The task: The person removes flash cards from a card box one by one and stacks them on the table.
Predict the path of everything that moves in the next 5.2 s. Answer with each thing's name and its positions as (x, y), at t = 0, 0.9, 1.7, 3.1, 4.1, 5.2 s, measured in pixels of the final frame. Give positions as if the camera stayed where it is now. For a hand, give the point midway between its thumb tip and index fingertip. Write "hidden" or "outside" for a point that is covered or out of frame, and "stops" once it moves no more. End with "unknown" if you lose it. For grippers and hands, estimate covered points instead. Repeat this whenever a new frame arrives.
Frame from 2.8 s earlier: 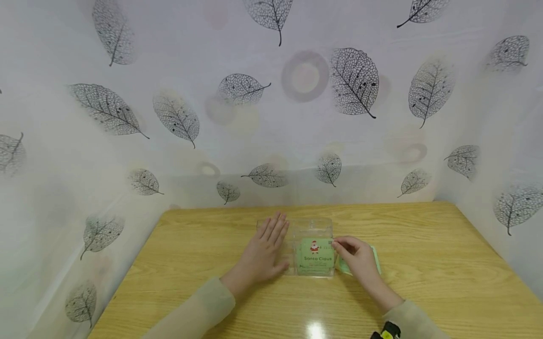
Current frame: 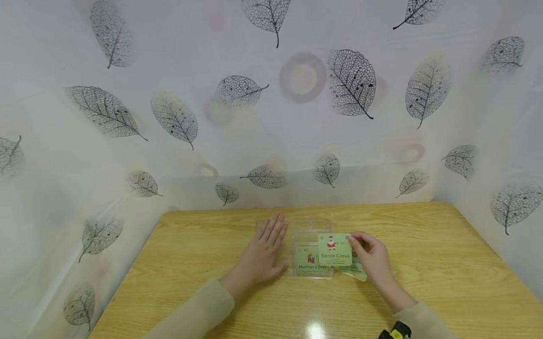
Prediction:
green Santa Claus flash card: (335, 250) (343, 249) (346, 248) (354, 252) (355, 256) (356, 259)
right hand: (349, 238) (356, 237) (360, 236) (368, 239) stops

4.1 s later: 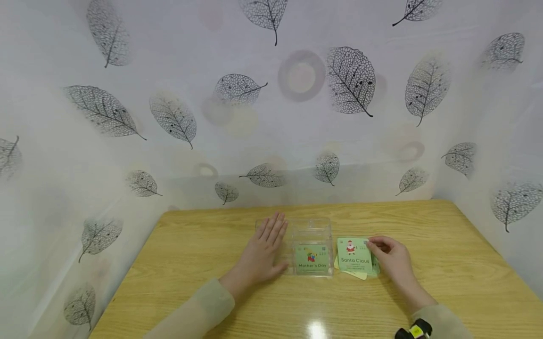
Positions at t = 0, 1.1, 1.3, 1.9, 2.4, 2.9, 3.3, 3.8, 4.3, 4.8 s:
right hand: (368, 243) (370, 240) (369, 239) (367, 239) (363, 241) (358, 242) (353, 243) (349, 242) (344, 243) (341, 245)

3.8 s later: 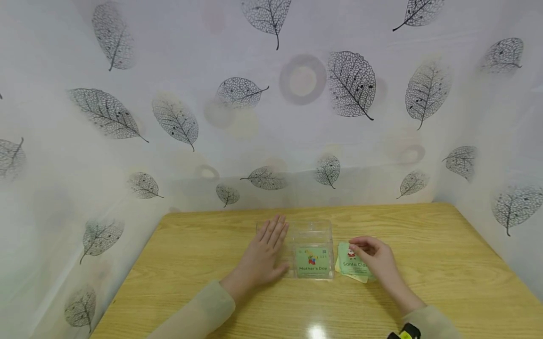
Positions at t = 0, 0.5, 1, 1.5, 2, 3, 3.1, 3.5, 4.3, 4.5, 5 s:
right hand: (350, 245) (345, 246) (342, 247) (338, 249) (336, 251) (331, 252) (331, 252) stops

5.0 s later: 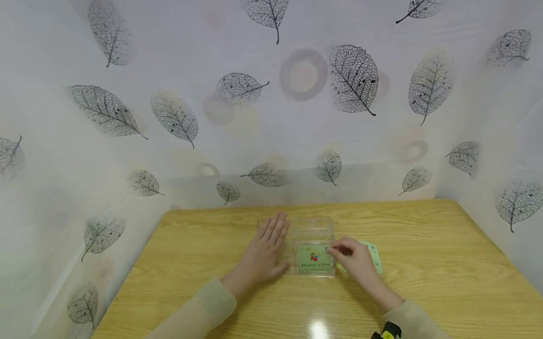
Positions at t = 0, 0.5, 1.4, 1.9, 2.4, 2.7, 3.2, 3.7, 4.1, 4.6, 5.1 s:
green Mother's Day flash card: (316, 258) (316, 258) (318, 255) (318, 252) (322, 250) (325, 251) (331, 249) (336, 250) (342, 250) (350, 251) (356, 250)
right hand: (328, 250) (329, 248) (331, 244) (333, 242) (335, 240) (338, 241) (344, 238) (350, 238) (354, 238) (363, 238) (370, 239)

